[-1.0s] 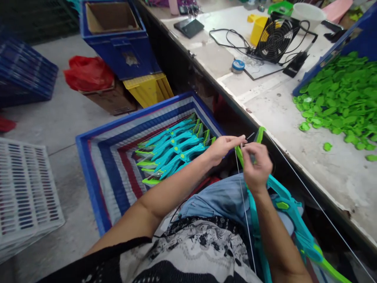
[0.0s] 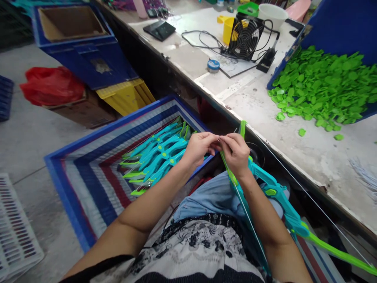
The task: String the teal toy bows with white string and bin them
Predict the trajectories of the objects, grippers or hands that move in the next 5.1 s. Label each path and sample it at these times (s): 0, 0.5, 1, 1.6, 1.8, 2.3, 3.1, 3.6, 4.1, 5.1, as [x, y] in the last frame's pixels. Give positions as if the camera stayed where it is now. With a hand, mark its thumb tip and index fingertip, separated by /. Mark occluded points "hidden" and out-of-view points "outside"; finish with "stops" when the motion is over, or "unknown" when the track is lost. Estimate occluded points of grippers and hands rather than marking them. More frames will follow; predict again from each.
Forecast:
teal toy bow: [250, 218] [249, 221] [248, 227] [252, 224] [252, 224] [248, 228] [247, 230] [255, 229] [251, 208] [146, 152]
teal toy bow: [271, 191] [271, 191] [271, 191] [271, 191] [271, 191] [271, 191] [271, 191] [272, 188] [269, 203] [150, 143]
white string: [244, 208] [234, 210] [225, 208] [223, 207] [223, 208] [223, 203] [221, 201] [224, 208] [249, 164] [129, 146]
left hand: [222, 137]/[220, 141] [220, 146]/[221, 149] [218, 152]/[218, 156] [215, 154]/[216, 158] [216, 154]/[215, 157] [217, 149]/[215, 157] [210, 154]/[210, 154] [241, 214]/[252, 216] [244, 197]/[256, 185] [145, 158]/[140, 155]
right hand: [222, 140]/[216, 139] [224, 145]/[222, 148] [219, 151]/[218, 153] [218, 154]/[214, 153] [217, 155]/[214, 157] [214, 155]/[211, 153] [223, 155]/[220, 158] [266, 188]/[274, 176] [270, 200]/[265, 190] [235, 130]/[231, 125]

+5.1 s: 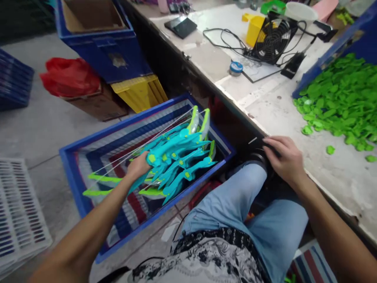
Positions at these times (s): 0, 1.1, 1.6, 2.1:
teal toy bow: [160, 154] [163, 149] [161, 138] [165, 136]
teal toy bow: [165, 145] [166, 144] [164, 134] hidden
left hand: [160, 161]/[154, 156] [161, 149]/[160, 147] [156, 138]/[155, 134] [166, 142]/[158, 136]

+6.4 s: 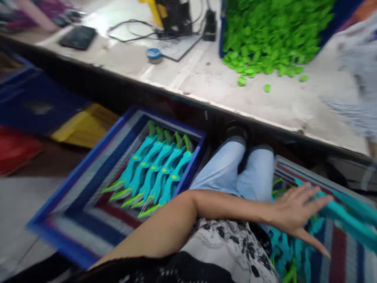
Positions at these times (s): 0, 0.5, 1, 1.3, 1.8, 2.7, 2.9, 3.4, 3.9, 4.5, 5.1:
teal toy bow: hidden [299, 147] [249, 160] [249, 159] [248, 155] [255, 145] [255, 145] [255, 145] [249, 158] stops
teal toy bow: hidden [295, 167] [251, 197] [254, 192] stops
green plastic cap: [267, 88] [267, 88] [267, 88] [267, 88] [262, 110] [254, 148] [254, 148] hidden hidden hidden hidden
green plastic cap: [242, 81] [242, 81] [242, 81] [242, 81] [242, 81] [242, 81] [242, 81] [242, 81] [241, 81] [271, 100] [256, 157]
left hand: [326, 247]/[328, 194] [243, 136]/[259, 120] [225, 194]/[234, 176] [247, 174]/[252, 158] [243, 165]/[253, 153] [260, 143]/[250, 145] [256, 150]/[250, 144] [255, 149]/[251, 144] [246, 170]/[259, 163] [251, 159]/[256, 147] [255, 149]/[256, 152]

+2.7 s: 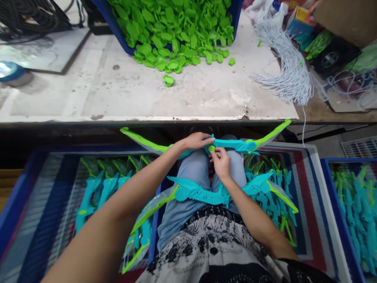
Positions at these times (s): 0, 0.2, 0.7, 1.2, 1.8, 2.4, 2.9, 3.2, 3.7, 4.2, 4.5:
teal toy bow: [212, 144] [213, 144] [213, 143] [213, 158] [215, 157] [214, 160] stops
green plastic cap: [168, 80] [168, 80] [168, 80] [167, 80] [206, 95] [216, 157] [214, 160] [215, 160] [215, 157] stops
green plastic cap: hidden hidden hidden hidden [177, 84] [177, 84] [177, 84] [177, 84] [177, 84] [183, 96] [225, 165]
left hand: [215, 141]/[208, 145] [214, 150]/[209, 144] [214, 148]/[209, 144] [213, 171]/[223, 160] [213, 160]/[215, 144] [214, 148]/[217, 150] [218, 156]/[217, 152] [217, 156]/[217, 151] [217, 155]/[216, 147] [218, 187]/[218, 182] [229, 187]/[224, 188]
right hand: [211, 150]/[214, 151] [211, 151]/[217, 151] [212, 151]/[215, 156] [171, 86]/[172, 83] [204, 96]/[205, 103] [212, 158]/[216, 158] [210, 159]/[213, 152] [212, 162]/[212, 159] [199, 110]/[199, 111] [186, 95]/[186, 99] [223, 165]/[225, 165]

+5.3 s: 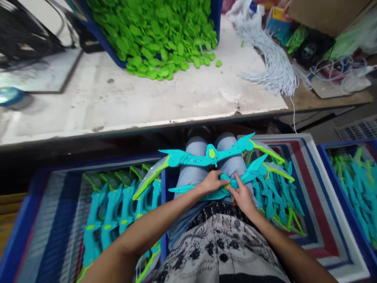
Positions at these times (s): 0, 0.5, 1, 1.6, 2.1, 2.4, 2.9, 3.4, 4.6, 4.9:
teal toy bow: [225, 187] [228, 187] [226, 186] [226, 186] [225, 183] [225, 183] [224, 183] [224, 180] stops
green plastic cap: [226, 186] [230, 186] [226, 184] [225, 182] [223, 177] [223, 178] [223, 179] hidden hidden hidden
green plastic cap: hidden hidden [170, 73] [207, 95] [208, 95] [210, 100] [199, 94] [228, 108] [223, 186] hidden
left hand: [230, 181]/[224, 182] [229, 200]/[230, 177] [219, 203]/[225, 177] [219, 203]/[224, 179] [221, 197]/[222, 173] [221, 198]/[221, 173] [219, 200]/[221, 173] [225, 180]/[218, 182] [228, 184]/[219, 180] [227, 186]/[218, 183]
right hand: [227, 186]/[233, 174] [189, 95]/[184, 93] [172, 76]/[170, 78] [207, 92]/[201, 92] [213, 93]/[202, 90] [204, 94]/[197, 88] [202, 95]/[199, 93] [226, 109]/[224, 104] [223, 187]/[228, 171] [221, 189]/[223, 173]

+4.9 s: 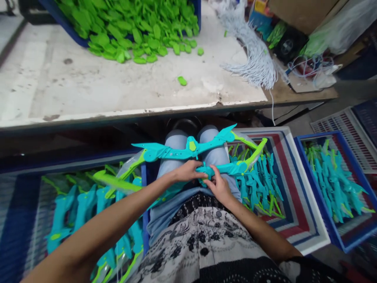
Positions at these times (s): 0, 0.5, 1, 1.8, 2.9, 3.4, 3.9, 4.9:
teal toy bow: [206, 172] [189, 179] [190, 177] [194, 177] [202, 172] stops
green plastic cap: hidden [188, 177] [196, 174] stops
white string: [273, 106] [272, 102] [275, 127] [270, 128] [227, 181] stops
white string: hidden hidden hidden hidden [270, 80] [266, 108] [268, 118] [199, 135]
left hand: [209, 177]/[201, 176] [185, 185]/[198, 179] [243, 184]/[244, 185] [263, 180]/[261, 182] unknown
right hand: [204, 182]/[207, 166] [271, 117]/[272, 117] [273, 170]/[270, 170] [262, 179]/[259, 176] [268, 89]/[268, 88] [265, 126]/[265, 126] [266, 152]/[263, 154] [260, 152]/[271, 140]

